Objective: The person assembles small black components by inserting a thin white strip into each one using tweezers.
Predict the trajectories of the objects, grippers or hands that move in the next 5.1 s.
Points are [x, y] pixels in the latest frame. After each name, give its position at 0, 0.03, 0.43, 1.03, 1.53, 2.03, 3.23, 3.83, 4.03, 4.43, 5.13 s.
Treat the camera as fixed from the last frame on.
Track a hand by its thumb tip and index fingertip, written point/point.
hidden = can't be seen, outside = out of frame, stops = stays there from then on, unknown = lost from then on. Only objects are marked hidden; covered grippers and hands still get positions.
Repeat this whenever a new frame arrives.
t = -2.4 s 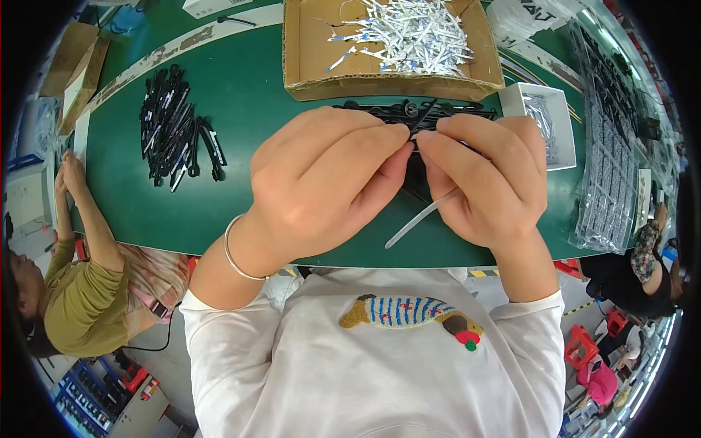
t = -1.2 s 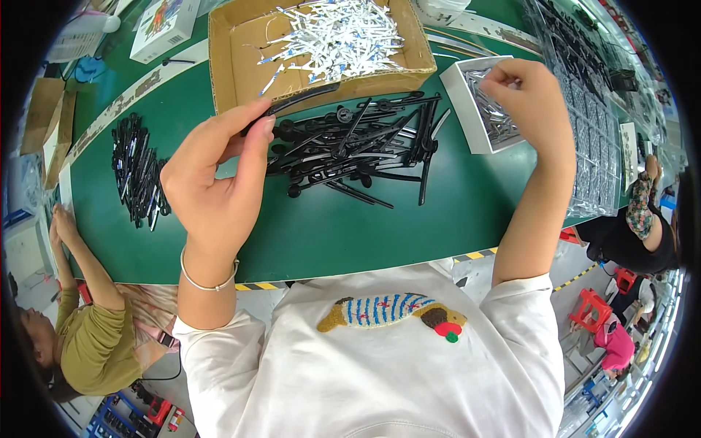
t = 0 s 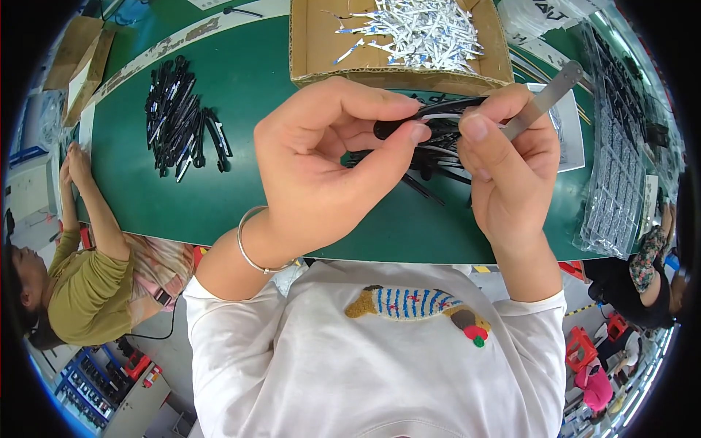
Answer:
metal tweezers: [537, 106] [536, 106] [545, 115] [545, 118] [520, 103] [531, 121] [522, 174] [495, 210] [522, 196] [508, 172] [615, 125]
curved black plastic component: [430, 112] [430, 112] [437, 114] [438, 115] [432, 115] [427, 124] [420, 141] [428, 152] [425, 145] [416, 136] [421, 130]
thin whitish strip: [444, 116] [443, 116] [461, 119] [462, 118] [457, 111] [461, 120] [440, 138] [450, 153] [455, 145] [442, 137] [538, 121]
left hand: [403, 134]/[405, 107] [404, 135]/[405, 108] [407, 142]/[410, 116] [416, 141]/[413, 116] [408, 131]/[416, 105] [393, 121]/[419, 108] [396, 142]/[416, 127] [400, 147]/[422, 136] [395, 142]/[417, 132] [391, 134]/[406, 118] [386, 126]/[400, 107]
right hand: [468, 118]/[485, 123] [466, 118]/[484, 122] [473, 123]/[494, 121] [466, 124]/[490, 120] [450, 121]/[475, 100] [460, 136]/[484, 105] [461, 149]/[467, 130] [455, 155]/[471, 128] [473, 149]/[486, 126] [469, 149]/[474, 129] [575, 108]/[574, 92]

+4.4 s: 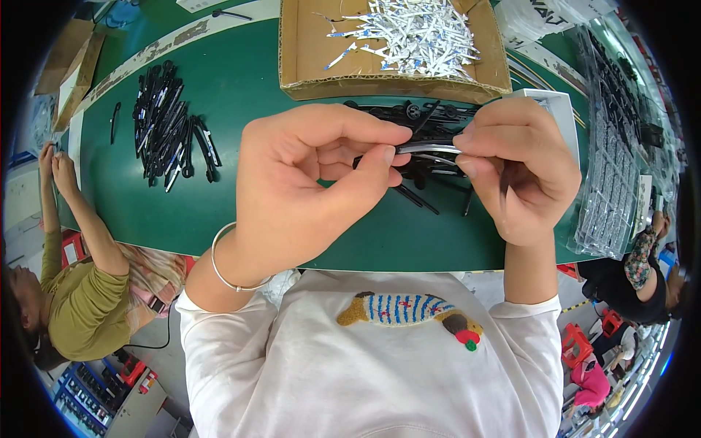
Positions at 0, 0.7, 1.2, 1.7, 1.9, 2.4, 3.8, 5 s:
metal tweezers: [505, 184] [615, 136] [615, 127] [614, 116] [488, 127] [502, 136] [502, 143] [427, 229]
curved black plastic component: [411, 147] [416, 141] [415, 135] [428, 140] [422, 145] [434, 155] [429, 160] [413, 147]
thin whitish strip: [438, 148] [535, 128] [563, 124] hidden hidden hidden hidden hidden
left hand: [385, 146]/[400, 128] [380, 138]/[395, 117] [375, 138]/[387, 103] [388, 148]/[396, 96] [392, 151]/[394, 93] [404, 162]/[406, 98] unknown
right hand: [466, 160]/[471, 140] [574, 118]/[574, 101] [573, 127]/[573, 115] [546, 113]/[548, 75] [424, 160]/[435, 112] [435, 168]/[445, 147] [437, 171]/[448, 162] [441, 167]/[438, 143]

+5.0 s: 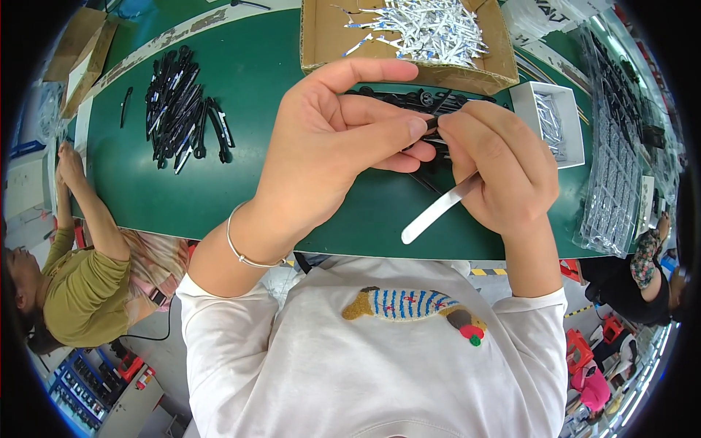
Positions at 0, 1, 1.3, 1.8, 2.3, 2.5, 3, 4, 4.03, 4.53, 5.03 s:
metal tweezers: [444, 205] [521, 66] [540, 74] [493, 157] [495, 133] [498, 142] [523, 143] [529, 146] [533, 145] [543, 64] hidden
curved black plastic component: [430, 124] [429, 104] [429, 106] [435, 139] [429, 140] [432, 142] [436, 147] [431, 150] [434, 152] [418, 139] [94, 125]
left hand: [410, 121]/[411, 71] [401, 105]/[408, 77] [407, 109]/[412, 83] [419, 151]/[418, 145] [417, 156]/[414, 150] [419, 159]/[416, 153] [426, 160]/[419, 158] [416, 163]/[414, 159] [417, 163]/[414, 160] [397, 150]/[391, 144] [95, 133]/[97, 136]
right hand: [456, 146]/[454, 119] [501, 45]/[507, 44] [490, 70]/[492, 58] [450, 140]/[446, 115] [450, 147]/[443, 113] [457, 148]/[448, 113] [462, 145]/[457, 112] [469, 149]/[446, 100] [471, 148]/[448, 101] [503, 64]/[503, 57] [475, 22]/[490, 26]

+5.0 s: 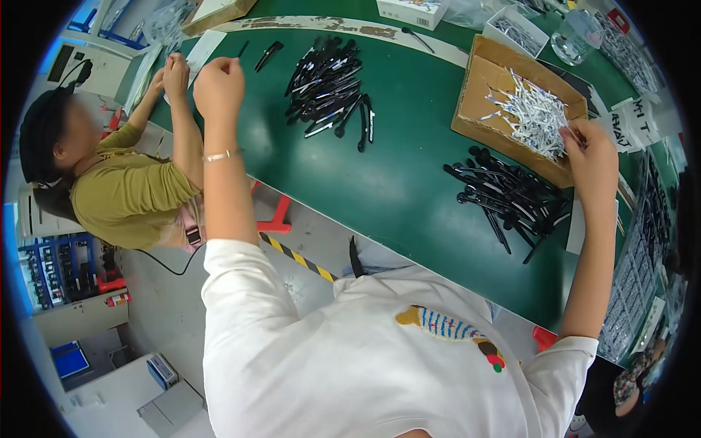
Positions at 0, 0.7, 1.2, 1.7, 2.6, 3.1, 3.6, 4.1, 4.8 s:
metal tweezers: hidden hidden hidden [554, 203] [596, 203] [609, 203] [625, 200] [537, 243] [598, 196]
curved black plastic component: [241, 51] [235, 60] stops
curved black plastic component: [370, 118] [370, 118] [384, 118] [539, 175] [534, 177] [524, 161] [530, 154] [541, 158] [544, 172]
thin whitish strip: hidden hidden hidden hidden hidden hidden [590, 186] [534, 178] [563, 187]
curved black plastic component: [363, 125] [363, 125] [387, 130] [403, 123] stops
left hand: [238, 59]/[235, 63] [237, 58]/[230, 50] [365, 104]/[380, 100] [513, 170]/[536, 163] [510, 173]/[525, 162] [509, 159]/[515, 148] [513, 157]/[520, 142] [527, 161]/[532, 150] [521, 171]/[532, 158]
right hand: [570, 132]/[579, 137] [579, 142]/[580, 131] [581, 138]/[584, 138] [541, 186]/[549, 174] [605, 177]/[609, 176] [597, 222]/[600, 221] [593, 197]/[598, 190] [541, 204]/[549, 193] [556, 194]/[564, 186]

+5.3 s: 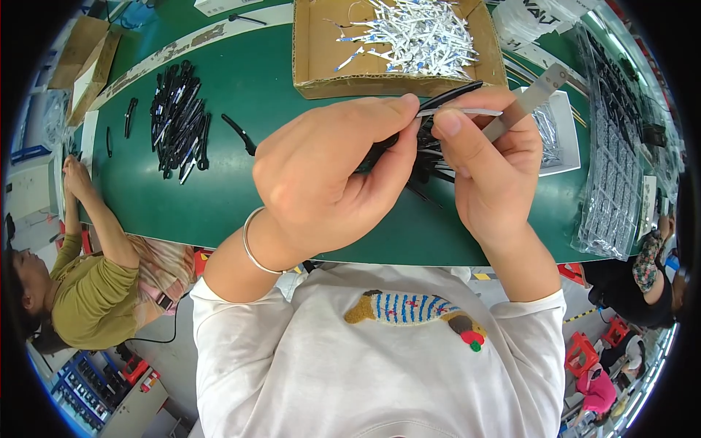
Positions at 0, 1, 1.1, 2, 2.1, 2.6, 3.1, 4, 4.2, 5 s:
metal tweezers: [521, 106] [562, 171] [560, 172] [567, 138] [570, 143] [574, 161] [574, 170] [542, 131] [546, 131] [538, 139]
curved black plastic component: [424, 106] [430, 139] [431, 138] [436, 140] [438, 142] [437, 144] [437, 147] [428, 133] [428, 135] [404, 121]
thin whitish strip: [460, 111] [447, 128] [448, 127] [456, 134] [456, 135] [454, 137] [455, 137] [443, 126] [445, 128] [422, 115]
left hand: [393, 123]/[397, 103] [411, 146]/[421, 134] [412, 149]/[421, 137] [413, 164]/[413, 140] [411, 163]/[409, 142] [399, 159]/[408, 143] [396, 164]/[414, 148] [416, 150]/[415, 142] [407, 150]/[408, 140] [405, 127]/[409, 107]
right hand: [444, 125]/[461, 108] [476, 130]/[480, 103] [474, 131]/[477, 104] [474, 135]/[490, 111] [474, 136]/[493, 115] [470, 142]/[491, 126] [473, 138]/[488, 121] [455, 122]/[434, 105] [461, 123]/[434, 102] [519, 95]/[464, 102]

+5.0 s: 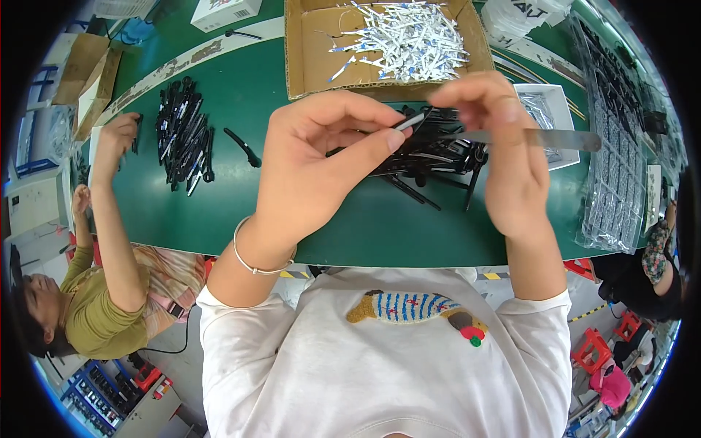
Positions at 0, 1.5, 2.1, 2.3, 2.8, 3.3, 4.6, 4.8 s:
metal tweezers: [526, 138] [498, 242] [477, 210] [477, 225] hidden hidden [525, 123] [527, 129]
curved black plastic component: [392, 129] [412, 153] [410, 161] [415, 160] [363, 134] [357, 163] [377, 165] [364, 163]
thin whitish strip: [410, 122] [420, 160] [423, 152] [424, 149] [427, 142] [418, 161] hidden hidden
left hand: [393, 135]/[397, 115] [380, 149]/[395, 134] [378, 166]/[385, 140] [396, 165]/[402, 142] [366, 146]/[351, 105] [361, 158]/[364, 136] [377, 158]/[390, 137] [368, 162]/[376, 140]
right hand: [502, 95]/[450, 106] [458, 199]/[461, 201] [416, 167]/[405, 145] [418, 173]/[422, 154] [467, 157]/[455, 133] [472, 179]/[449, 142] [497, 137]/[474, 119] [502, 142]/[474, 126]

